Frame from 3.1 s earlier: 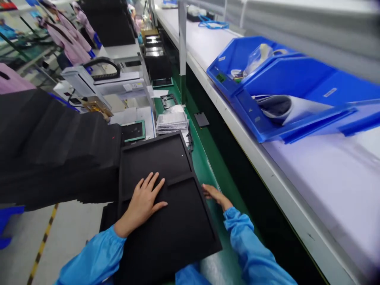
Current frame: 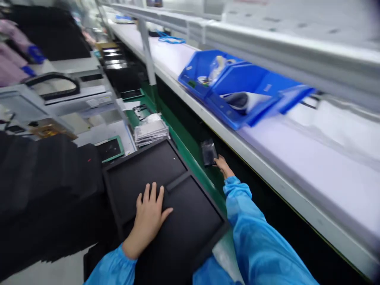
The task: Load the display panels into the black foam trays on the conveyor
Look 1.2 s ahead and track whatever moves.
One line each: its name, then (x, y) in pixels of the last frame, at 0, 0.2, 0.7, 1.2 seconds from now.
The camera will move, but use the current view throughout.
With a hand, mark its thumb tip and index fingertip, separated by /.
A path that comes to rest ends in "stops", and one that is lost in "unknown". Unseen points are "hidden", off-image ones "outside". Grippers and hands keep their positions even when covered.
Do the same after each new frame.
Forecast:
dark glossy display panel: (209, 153) (267, 247) hidden hidden
left hand: (168, 202)/(163, 187) (163, 210)/(160, 191) unknown
right hand: (219, 165)/(218, 162) (244, 221)/(245, 215) unknown

